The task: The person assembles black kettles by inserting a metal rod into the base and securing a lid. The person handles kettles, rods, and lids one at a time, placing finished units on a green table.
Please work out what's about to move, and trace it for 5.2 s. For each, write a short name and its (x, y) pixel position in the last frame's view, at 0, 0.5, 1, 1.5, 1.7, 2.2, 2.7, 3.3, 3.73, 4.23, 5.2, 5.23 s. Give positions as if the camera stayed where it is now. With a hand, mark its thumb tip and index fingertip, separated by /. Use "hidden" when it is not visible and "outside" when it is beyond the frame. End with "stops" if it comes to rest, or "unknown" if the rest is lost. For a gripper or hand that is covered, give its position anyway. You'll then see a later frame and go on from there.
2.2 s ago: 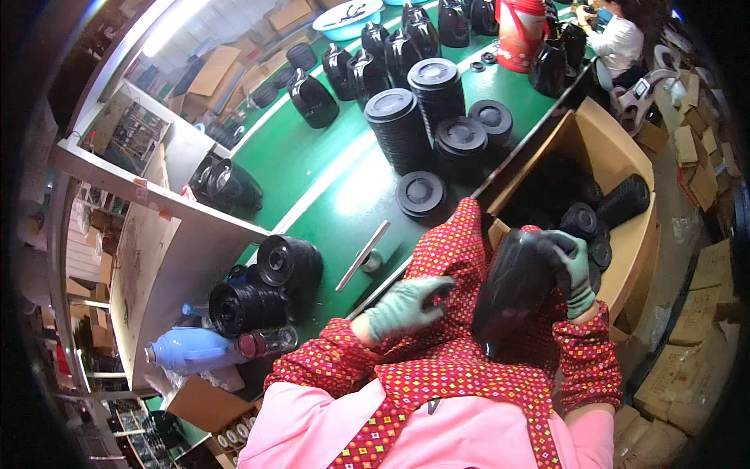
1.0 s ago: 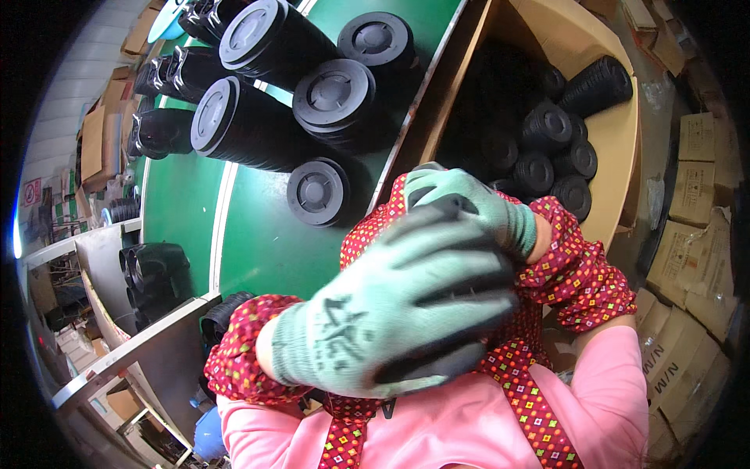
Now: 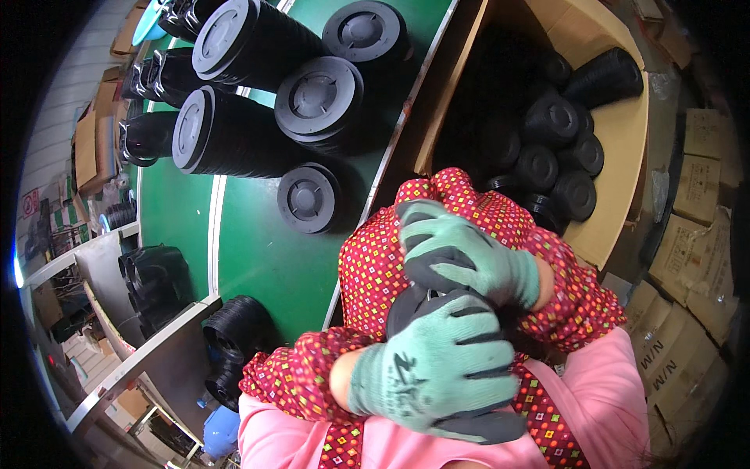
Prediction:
black kettle: (410, 317) (410, 317) (410, 317) (410, 317) (410, 317) (410, 317) (410, 317) (410, 317) (410, 317) (444, 329) (181, 221) (176, 209)
metal T-handle wrench: (434, 295) (436, 289) (438, 284) (438, 277) (433, 285) (451, 294) (431, 295) (477, 270) (434, 275) (273, 293) (241, 335) (241, 335)
left hand: (500, 418)/(500, 386) (455, 358)/(443, 245) (409, 284)/(419, 245) (416, 244)/(430, 217) (424, 258)/(435, 215) (432, 307)/(435, 282) (536, 309)/(554, 260) (479, 391)/(485, 375) (421, 372)/(426, 321) (324, 274)/(312, 263) (190, 255)/(201, 246) (182, 233)/(195, 226)
right hand: (417, 287)/(401, 265) (447, 315)/(436, 260) (456, 313)/(449, 236) (460, 300)/(455, 236) (467, 294)/(456, 234) (368, 212)/(328, 223) (393, 287)/(368, 290) (495, 267)/(477, 246) (440, 236)/(423, 202) (463, 347)/(457, 282) (326, 281)/(303, 255) (328, 282)/(306, 256)

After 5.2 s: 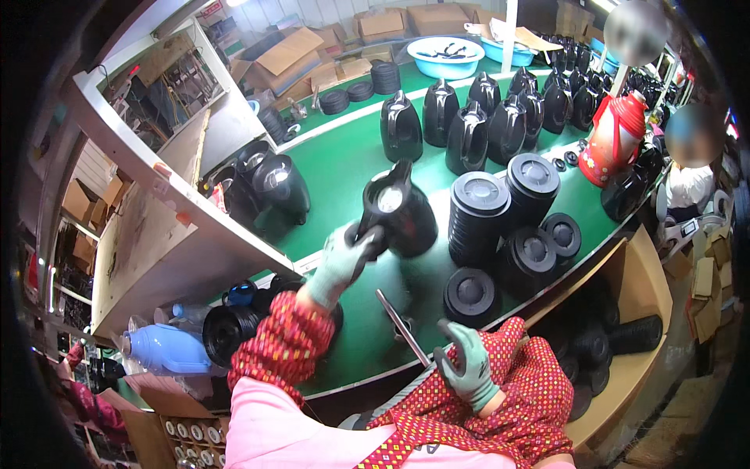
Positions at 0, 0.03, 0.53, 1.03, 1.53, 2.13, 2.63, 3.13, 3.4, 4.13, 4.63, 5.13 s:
black kettle: (400, 213) (399, 202) (430, 152) stops
black kettle: (279, 188) (279, 188) (279, 188) (298, 192) (454, 323) (438, 396) (372, 365) (441, 392) (464, 417) (509, 421) (498, 416) (489, 413)
round black lid: (470, 292) (470, 292) (470, 292) (470, 292) (470, 292) (470, 292) (467, 290) (508, 399) (527, 432) (563, 417) (558, 442) (554, 443)
left hand: (375, 236)/(377, 239) (384, 218)/(383, 224) (405, 163)/(367, 149) (308, 194)/(286, 179) (416, 371)/(425, 347) (427, 376)/(447, 343) (388, 371)/(409, 350) (425, 381)/(449, 359) (442, 390)/(465, 369) (461, 385)/(465, 365) (471, 386)/(486, 361) (435, 371)/(447, 345)
right hand: (443, 345)/(452, 317) (443, 346)/(451, 320) (452, 347)/(449, 331) (449, 340)/(449, 324) (469, 324)/(467, 291) (504, 393)/(483, 372) (449, 308)/(465, 267) (472, 432)/(514, 357) (480, 467)/(534, 397) (582, 378)/(544, 358) outside/(587, 401) outside/(587, 405)

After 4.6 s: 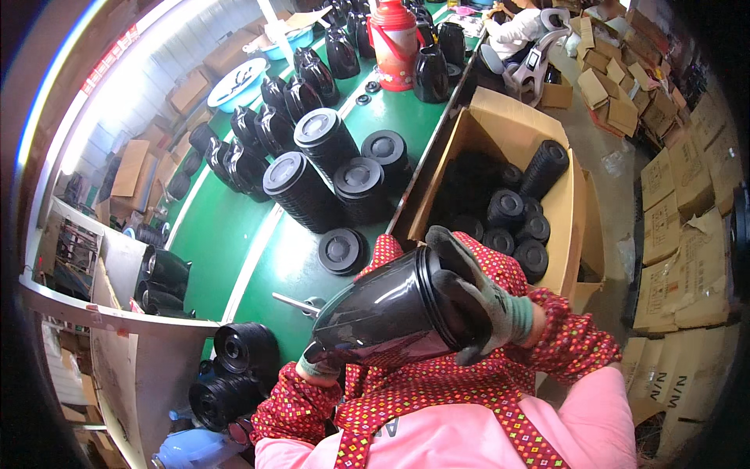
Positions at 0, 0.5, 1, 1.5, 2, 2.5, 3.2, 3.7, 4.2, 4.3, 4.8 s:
black kettle: (384, 314) (382, 317) (396, 323) (398, 319) (396, 327) (402, 312) (366, 328) (377, 328) (464, 315) (450, 325) (426, 295)
metal T-handle wrench: (305, 306) (305, 306) (305, 306) (305, 306) (305, 306) (305, 306) (305, 306) (305, 306) (305, 306) (312, 312) (320, 291)
round black lid: (448, 298) (454, 302) (471, 314) (474, 312) (455, 321) (481, 291) hidden hidden hidden hidden (421, 286)
left hand: (377, 311)/(377, 284) (346, 320)/(342, 295) (356, 319)/(353, 297) (363, 317)/(359, 290) (383, 315)/(402, 305) (360, 305)/(370, 286) (375, 384)/(366, 318) (390, 362)/(384, 325) (347, 344)/(336, 309) (315, 328)/(300, 288) (299, 315)/(305, 286)
right hand: (455, 349)/(441, 245) (461, 351)/(458, 248) (470, 356)/(446, 268) (477, 330)/(462, 255) (464, 385)/(447, 300) (482, 310)/(464, 263) (429, 353)/(373, 325) (434, 351)/(409, 302) (466, 265)/(465, 245) (433, 287)/(434, 266) (438, 286)/(416, 273)

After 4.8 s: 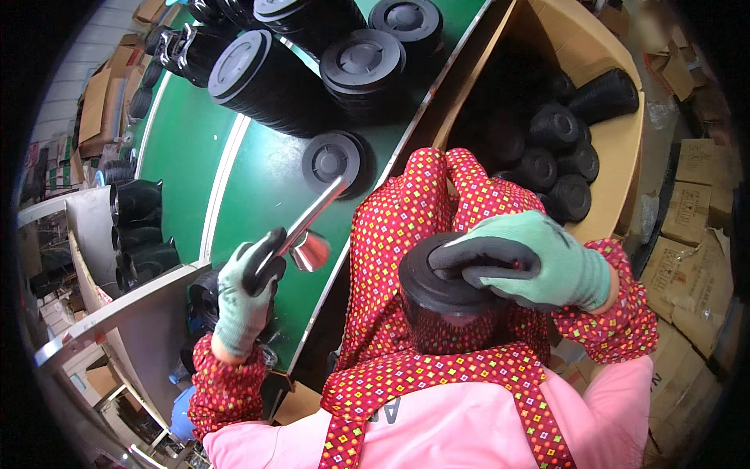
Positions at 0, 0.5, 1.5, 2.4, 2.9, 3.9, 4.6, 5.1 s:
black kettle: (452, 307) (452, 291) (452, 259) (452, 259) (452, 259) (426, 224) (180, 104) (171, 102)
metal T-handle wrench: (300, 234) (482, 200) (469, 202) (465, 215) (456, 215) (282, 246) stops
round black lid: (445, 272) (441, 262) (434, 245) (434, 245) (434, 245) hidden hidden hidden
left hand: (277, 266)/(280, 229) (487, 294)/(514, 222) (513, 360)/(500, 317) (432, 239)/(441, 209) (435, 210)/(444, 192) (340, 293)/(289, 240) (176, 116)/(183, 120) (142, 175)/(118, 195)
right hand: (470, 277)/(440, 252) (452, 185)/(429, 174) (450, 226)/(442, 206) (455, 260)/(468, 197) (457, 243)/(474, 182) (499, 140)/(478, 144) (353, 242)/(336, 217) (361, 246)/(344, 229)

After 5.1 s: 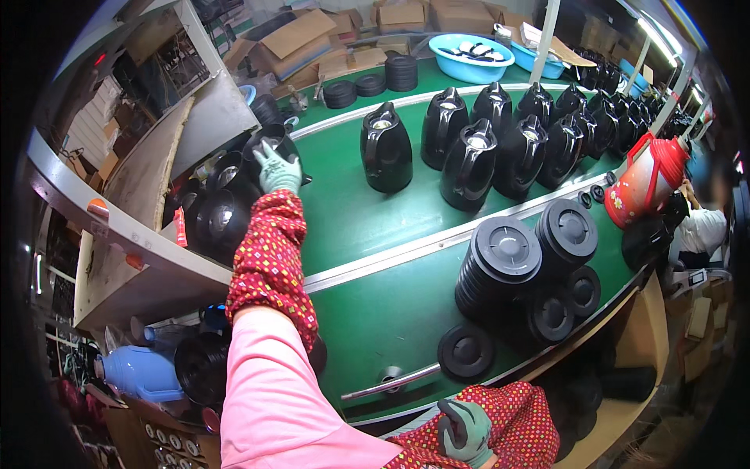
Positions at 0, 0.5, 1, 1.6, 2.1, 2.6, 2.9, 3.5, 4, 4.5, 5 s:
black kettle: (273, 155) (322, 198) (462, 440) (421, 453) (365, 428) (421, 447) outside outside outside outside outside
round black lid: (466, 352) (466, 352) (466, 352) (466, 352) (460, 342) outside outside outside outside outside outside
left hand: (294, 155)/(260, 138) (318, 217)/(306, 197) (381, 462)/(408, 451) (400, 442)/(412, 400) (362, 412)/(391, 390) (450, 432)/(473, 422) outside/(491, 459) outside/(465, 454) outside/(476, 466) (455, 466)/(466, 437) (464, 452)/(478, 437)
right hand: (438, 421)/(441, 404) (442, 405)/(454, 381) (482, 439)/(473, 398) (498, 453)/(460, 436) (444, 365)/(453, 320) outside/(533, 438) outside outside/(532, 452) outside/(538, 455) outside outside

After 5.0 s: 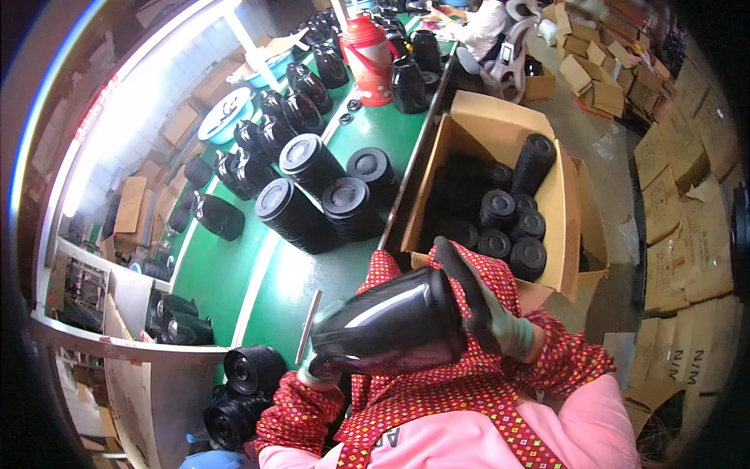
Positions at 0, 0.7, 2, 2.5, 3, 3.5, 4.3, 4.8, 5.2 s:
black kettle: (387, 324) (400, 320) (418, 327) (408, 315) (399, 305) (399, 305) (399, 305) (399, 305) hidden
metal T-handle wrench: (309, 326) (309, 326) (339, 295) (373, 284) (415, 269) (413, 280) (409, 296) (419, 274) (426, 271)
round black lid: (452, 313) (463, 300) (402, 293) (396, 281) (389, 268) (389, 268) (389, 268) (389, 268) hidden
left hand: (358, 311)/(372, 299) (416, 322)/(422, 293) (328, 320)/(321, 291) (399, 286)/(415, 267) (453, 302)/(462, 259) (413, 292)/(429, 262) (391, 285)/(398, 269) (410, 289)/(407, 264) (419, 281)/(428, 256)
right hand: (460, 322)/(435, 260) (454, 345)/(441, 281) (418, 285)/(402, 276) (398, 255)/(391, 251) (411, 269)/(401, 266) (400, 269)/(396, 261) (416, 286)/(407, 252) (409, 234)/(407, 236) (378, 272)/(368, 280)

